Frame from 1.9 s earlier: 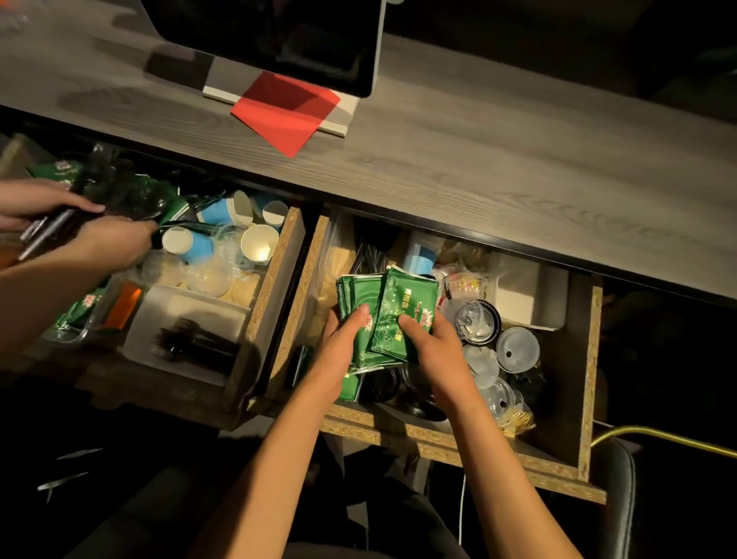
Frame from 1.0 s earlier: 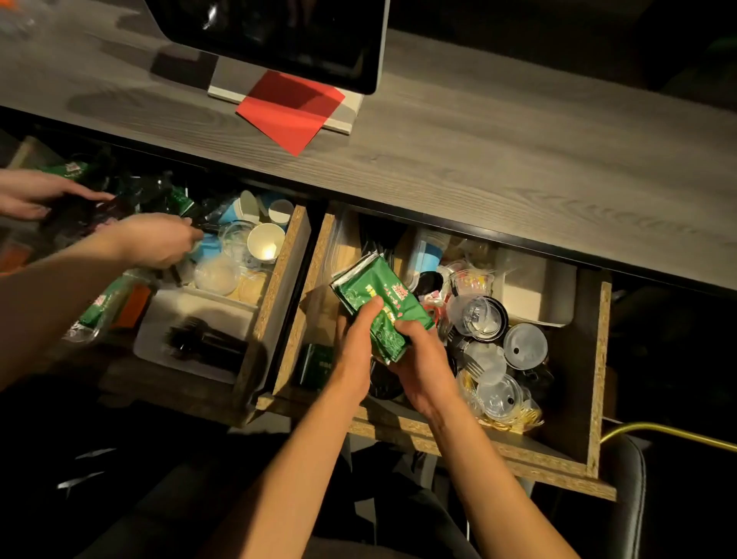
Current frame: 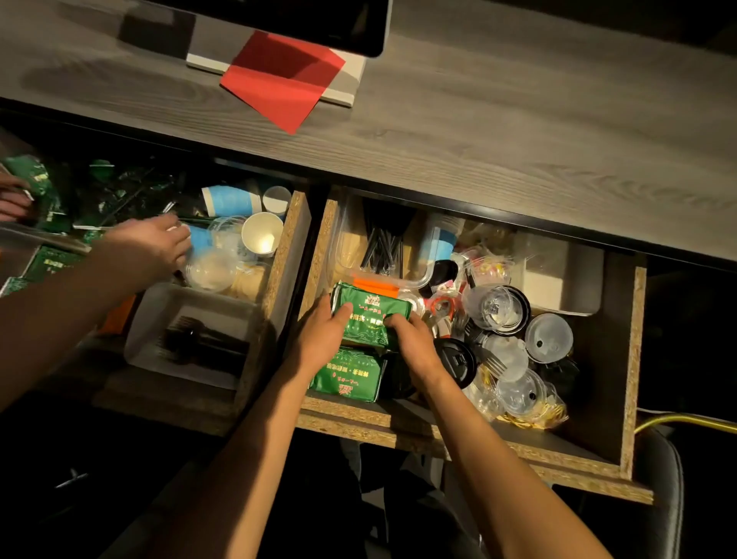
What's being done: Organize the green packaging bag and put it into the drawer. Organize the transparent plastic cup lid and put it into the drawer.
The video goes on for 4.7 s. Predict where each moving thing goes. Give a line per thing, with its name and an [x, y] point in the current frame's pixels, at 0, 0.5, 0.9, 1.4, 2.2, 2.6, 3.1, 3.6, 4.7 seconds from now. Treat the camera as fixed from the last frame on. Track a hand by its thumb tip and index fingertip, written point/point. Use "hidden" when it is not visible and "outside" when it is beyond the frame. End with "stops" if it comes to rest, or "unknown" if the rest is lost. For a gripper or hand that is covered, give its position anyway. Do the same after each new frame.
stack of green packets: [371, 317] [365, 323] [358, 321] [352, 323] [359, 325] [351, 325] stops
stack of clear plastic cup lids: [412, 303] [412, 303] [412, 303] [412, 303] [412, 303] [412, 303] [411, 307] [431, 309] [418, 307]
left hand: [350, 298]/[329, 287] [346, 313]/[329, 301] [346, 338]/[345, 317] [344, 338]/[345, 366] [353, 303]/[362, 316] [405, 306]/[404, 300] [396, 302]/[404, 300] [417, 320]/[420, 305] [429, 315]/[400, 304]
right hand: [387, 320]/[382, 318] [377, 330]/[371, 322] [365, 325]/[369, 324] [373, 330]/[370, 332] [376, 317]/[362, 327] [438, 320]/[442, 304] [414, 319]/[417, 290] [449, 329]/[462, 297] [505, 320]/[534, 302]

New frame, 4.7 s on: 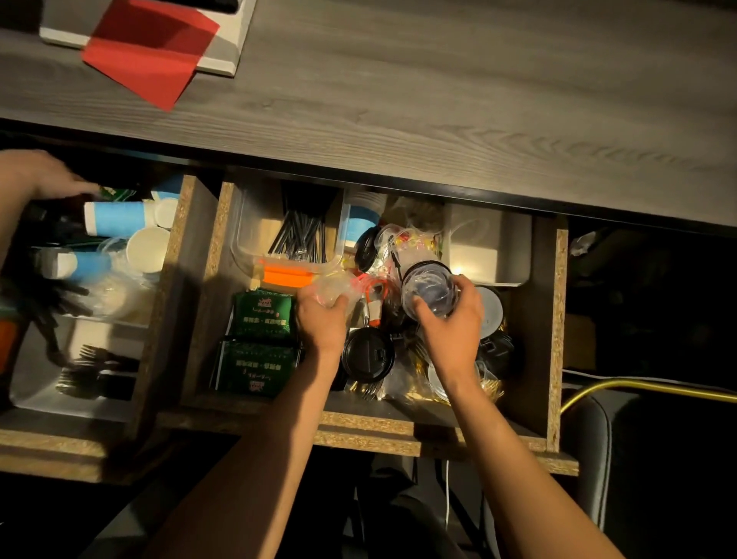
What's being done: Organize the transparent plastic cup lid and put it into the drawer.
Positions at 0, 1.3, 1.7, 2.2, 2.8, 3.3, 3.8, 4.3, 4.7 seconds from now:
stack of clear plastic cup lids: [335, 290] [356, 304] [366, 301] [400, 318] [300, 316] [295, 312] [346, 313] [353, 329] [310, 320]
left hand: [346, 298]/[317, 289] [356, 322]/[342, 297] [373, 317]/[388, 317] [351, 305]/[366, 291] [291, 308]/[287, 295] [272, 290]/[282, 284] [316, 287]/[344, 288] [336, 309]/[349, 297] [286, 285]/[301, 286]
right hand: [416, 296]/[449, 274] [374, 294]/[385, 276] [387, 299]/[378, 289] [416, 314]/[402, 301] [374, 310]/[383, 297] [373, 294]/[370, 290] [372, 291]/[363, 274] [376, 308]/[357, 297] [370, 286]/[365, 279]

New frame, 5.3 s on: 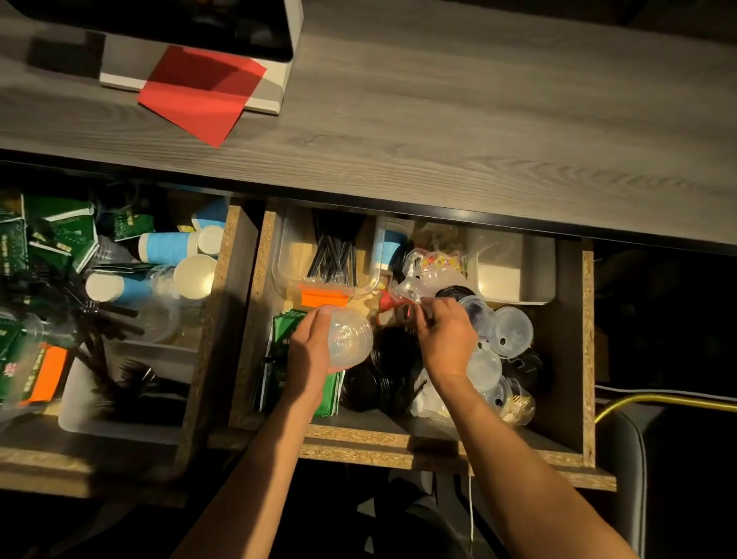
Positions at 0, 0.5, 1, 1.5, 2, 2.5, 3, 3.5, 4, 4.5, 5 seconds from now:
stack of clear plastic cup lids: [344, 338] [400, 342] [495, 350] [540, 347] [427, 327] [415, 310] [467, 319] [530, 338] [538, 353] [459, 345] [404, 309]
clear plastic cup lid: [412, 300] [496, 310] [520, 342] hidden hidden hidden hidden hidden hidden hidden hidden
clear plastic cup lid: [474, 315] hidden hidden hidden [477, 322] [464, 320] [534, 285] [518, 313] hidden hidden hidden
left hand: [324, 308]/[338, 306] [379, 315]/[394, 305] [470, 308]/[489, 307] [527, 321]/[530, 296] [409, 302]/[415, 289] [396, 285]/[402, 277] [450, 291]/[454, 285] [524, 312]/[497, 291] [543, 341]/[531, 307] [444, 311]/[444, 305] [391, 282]/[386, 284]
right hand: [419, 308]/[423, 306] [519, 310]/[521, 309] [549, 332]/[550, 313] [601, 309]/[550, 294] [516, 326]/[505, 320] [457, 327]/[481, 296] [551, 308]/[584, 290] [580, 345]/[580, 307] [575, 329]/[535, 322] [490, 317]/[456, 318] [458, 275]/[463, 261]

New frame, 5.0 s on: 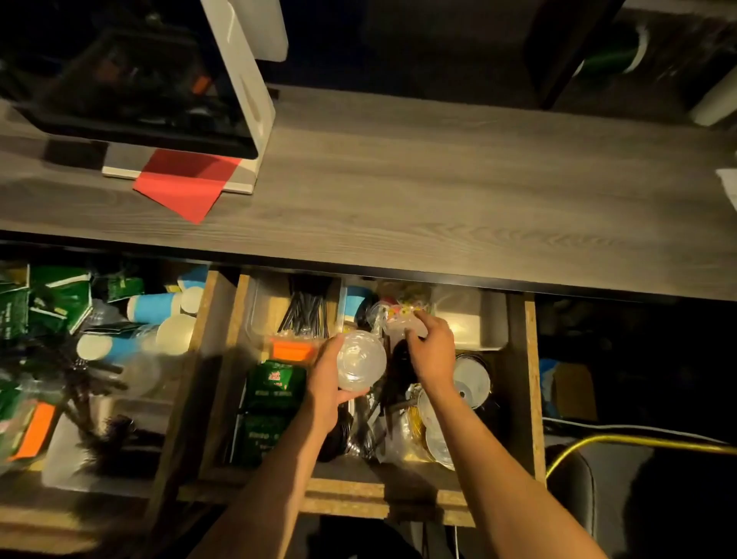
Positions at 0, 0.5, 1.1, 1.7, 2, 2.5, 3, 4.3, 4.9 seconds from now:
stack of clear plastic cup lids: [358, 361] [359, 357] [382, 363] [373, 368] [362, 360] [353, 364] [390, 364] [363, 358] [369, 366]
clear plastic cup lid: [403, 326] [403, 323] [399, 347] hidden hidden hidden hidden hidden hidden
clear plastic cup lid: hidden hidden hidden [376, 317] [376, 317] [380, 315] [400, 346] hidden hidden
clear plastic cup lid: hidden hidden hidden hidden hidden hidden hidden [407, 300] [416, 330]
left hand: [345, 337]/[343, 339] [343, 331]/[346, 329] [370, 337]/[376, 336] [360, 345]/[364, 338] [345, 338]/[349, 331] [334, 341]/[340, 335] [370, 332]/[384, 340] [345, 338]/[344, 336] [351, 340]/[351, 342]
right hand: [410, 327]/[416, 314] [418, 329]/[416, 328] [388, 382]/[383, 374] [393, 343]/[372, 351] [388, 319]/[375, 334] [387, 319]/[377, 320] [387, 377]/[381, 373] [417, 302]/[419, 316] [434, 351]/[425, 361]

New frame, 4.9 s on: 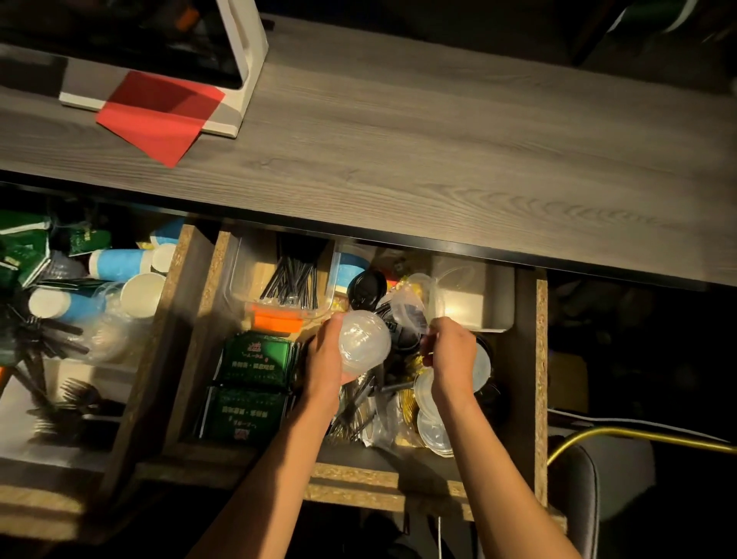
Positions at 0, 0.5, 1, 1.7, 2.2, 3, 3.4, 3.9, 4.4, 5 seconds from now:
stack of clear plastic cup lids: [360, 341] [393, 352] [413, 340] [399, 314] [416, 345] [375, 353] [369, 357] [355, 363] [379, 399] [408, 407]
clear plastic cup lid: [416, 303] [399, 345] hidden hidden hidden hidden hidden hidden hidden hidden
clear plastic cup lid: hidden [463, 286] [463, 286] [452, 277] [444, 328] hidden hidden hidden hidden hidden
clear plastic cup lid: hidden hidden hidden hidden hidden hidden hidden hidden [465, 435] [453, 386]
left hand: [342, 311]/[342, 314] [382, 332]/[383, 318] [402, 313]/[406, 310] [378, 288]/[380, 291] [393, 307]/[405, 314] [361, 335]/[359, 324] [351, 336]/[356, 329] [334, 338]/[340, 336] [365, 376]/[366, 372] [383, 372]/[396, 376]
right hand: [434, 328]/[424, 338] [417, 336]/[422, 344] [439, 312]/[415, 321] [456, 288]/[444, 291] [435, 341]/[427, 333] [394, 315]/[372, 318] [388, 325]/[366, 337] [462, 344]/[451, 344] [466, 429]/[470, 419] [480, 382]/[480, 361]

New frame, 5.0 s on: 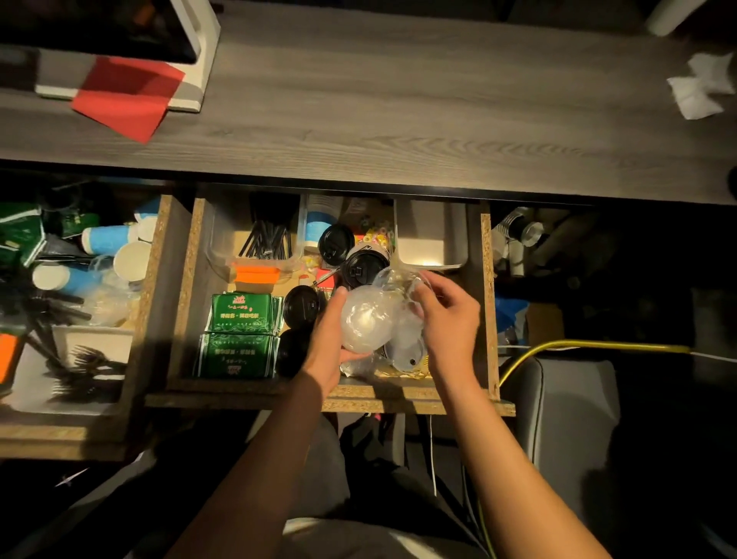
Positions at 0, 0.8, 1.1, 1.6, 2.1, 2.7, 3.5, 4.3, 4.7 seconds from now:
stack of clear plastic cup lids: [367, 318] [343, 331] [305, 329] [314, 326] [349, 314] [369, 303] [385, 290] [344, 284] [319, 266]
clear plastic cup lid: [398, 290] [347, 325] hidden hidden hidden hidden hidden hidden hidden
clear plastic cup lid: hidden hidden [371, 350] [381, 329] [355, 286] [374, 285] hidden hidden hidden
left hand: [343, 289]/[357, 296] [330, 318]/[331, 313] [291, 315]/[294, 317] [301, 310]/[301, 308] [324, 288]/[345, 295] [354, 269]/[367, 277] [350, 264]/[371, 264] [335, 277]/[335, 263] [305, 259]/[299, 250]
right hand: [420, 284]/[418, 267] [368, 298]/[351, 304] [359, 365]/[373, 341] [391, 326]/[383, 332] [362, 313]/[361, 303] [363, 302]/[359, 305] [412, 242]/[380, 253] [359, 251]/[353, 264] [357, 213]/[369, 217]

